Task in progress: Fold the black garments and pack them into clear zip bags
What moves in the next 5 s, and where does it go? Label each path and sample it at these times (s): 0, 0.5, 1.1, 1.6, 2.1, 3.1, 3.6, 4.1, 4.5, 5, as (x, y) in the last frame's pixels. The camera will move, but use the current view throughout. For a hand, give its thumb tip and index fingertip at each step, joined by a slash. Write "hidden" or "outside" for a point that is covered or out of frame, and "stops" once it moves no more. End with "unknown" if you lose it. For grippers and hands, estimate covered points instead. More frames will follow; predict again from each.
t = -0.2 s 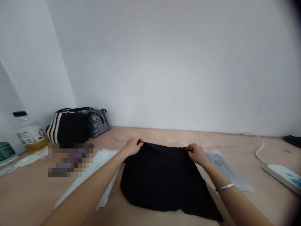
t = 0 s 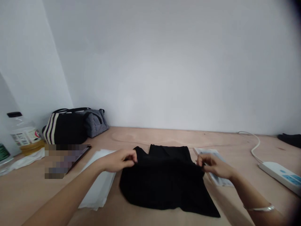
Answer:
frosted zip bag with dark contents: (220, 168) (220, 168) (220, 168) (220, 168) (220, 165) (147, 182) (136, 183) stops
left hand: (134, 164)/(136, 164) (154, 182)/(154, 166) (151, 176)/(149, 161) unknown
right hand: (203, 169)/(199, 168) (183, 152)/(181, 146) (158, 184)/(157, 166) (190, 154)/(190, 149) (205, 155)/(203, 152) (171, 172)/(173, 158) (170, 173)/(172, 161) (154, 154)/(153, 162) (152, 166)/(153, 172) (153, 198)/(155, 202)

